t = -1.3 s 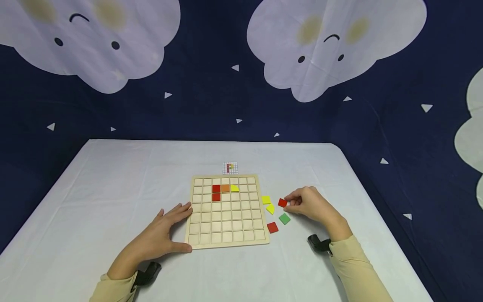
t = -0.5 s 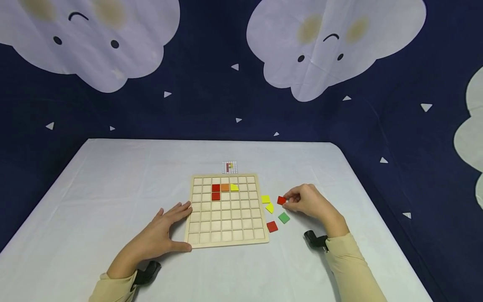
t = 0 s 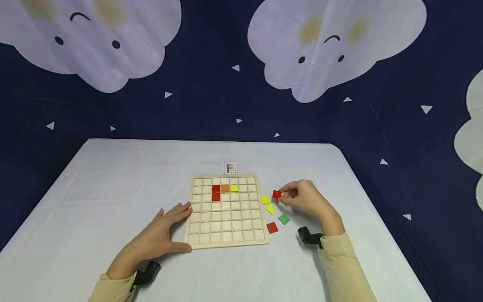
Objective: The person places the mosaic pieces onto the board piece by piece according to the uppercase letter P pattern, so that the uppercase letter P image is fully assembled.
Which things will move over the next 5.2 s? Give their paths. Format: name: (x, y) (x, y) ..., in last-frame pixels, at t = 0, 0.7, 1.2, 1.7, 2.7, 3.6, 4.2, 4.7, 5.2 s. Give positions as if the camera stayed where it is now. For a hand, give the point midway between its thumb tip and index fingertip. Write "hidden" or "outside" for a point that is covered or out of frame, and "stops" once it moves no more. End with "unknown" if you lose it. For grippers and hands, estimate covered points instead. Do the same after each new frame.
red square tile: (277, 195) (255, 190) (237, 192) (223, 198) (215, 206) stops
right hand: (280, 199) (260, 194) (241, 196) (227, 201) (219, 208) (218, 207) (222, 202) (255, 190) (296, 190)

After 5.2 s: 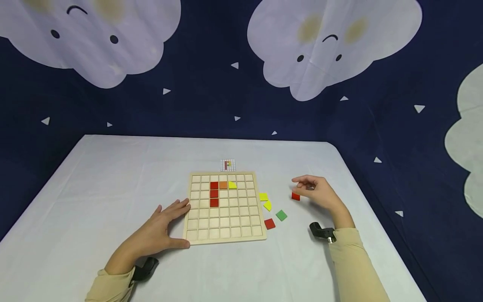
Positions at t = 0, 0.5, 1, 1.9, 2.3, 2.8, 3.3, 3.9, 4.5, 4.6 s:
red square tile: (296, 196) (295, 196) (295, 195) (295, 195) (295, 195) (295, 194) (292, 193) (263, 191) (232, 197) (229, 198)
right hand: (293, 187) (299, 195) (298, 198) (298, 198) (298, 197) (298, 198) (295, 196) (267, 194) (237, 200) (233, 202)

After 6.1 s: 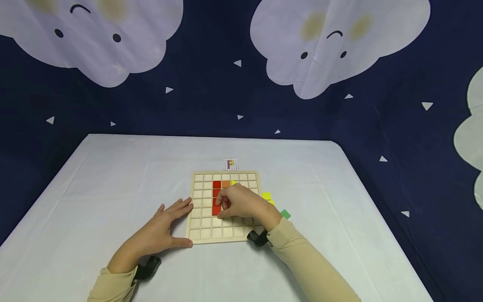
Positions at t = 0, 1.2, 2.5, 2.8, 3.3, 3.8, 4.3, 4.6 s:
red square tile: (273, 223) (273, 223) (272, 223) (272, 223) (272, 223) (272, 221) (266, 216) (254, 213)
right hand: (219, 213) (230, 212) (277, 226) (278, 226) (278, 227) (278, 225) (272, 218) (260, 216)

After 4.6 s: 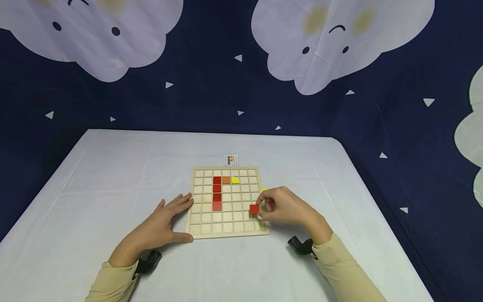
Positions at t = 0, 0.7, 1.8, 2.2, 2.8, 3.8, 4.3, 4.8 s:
red square tile: (254, 209) (226, 211) (217, 216) stops
right hand: (261, 212) (234, 212) (223, 218) (221, 219) (232, 206) (267, 193) (271, 193) (272, 194)

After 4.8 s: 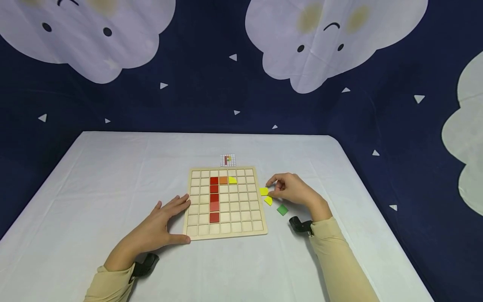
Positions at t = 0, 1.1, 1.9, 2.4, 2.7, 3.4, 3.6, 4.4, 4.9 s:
green square tile: (282, 210) (282, 210) (280, 209) (279, 209) (280, 205) (260, 195) (253, 194) (233, 195) (225, 197)
right hand: (269, 193) (287, 213) (285, 213) (284, 213) (286, 209) (267, 197) (259, 196) (237, 197) (230, 198)

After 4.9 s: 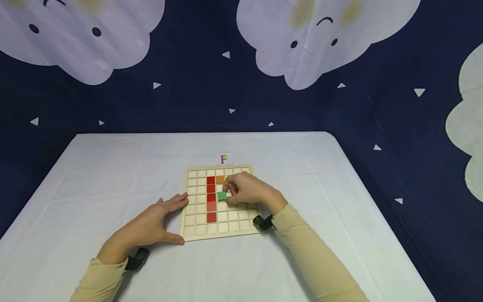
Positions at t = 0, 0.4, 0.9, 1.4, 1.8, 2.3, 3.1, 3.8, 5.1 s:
right hand: (227, 197) (226, 198) (226, 198) (230, 196) (247, 189) (268, 196) (268, 204) (267, 205) (263, 199)

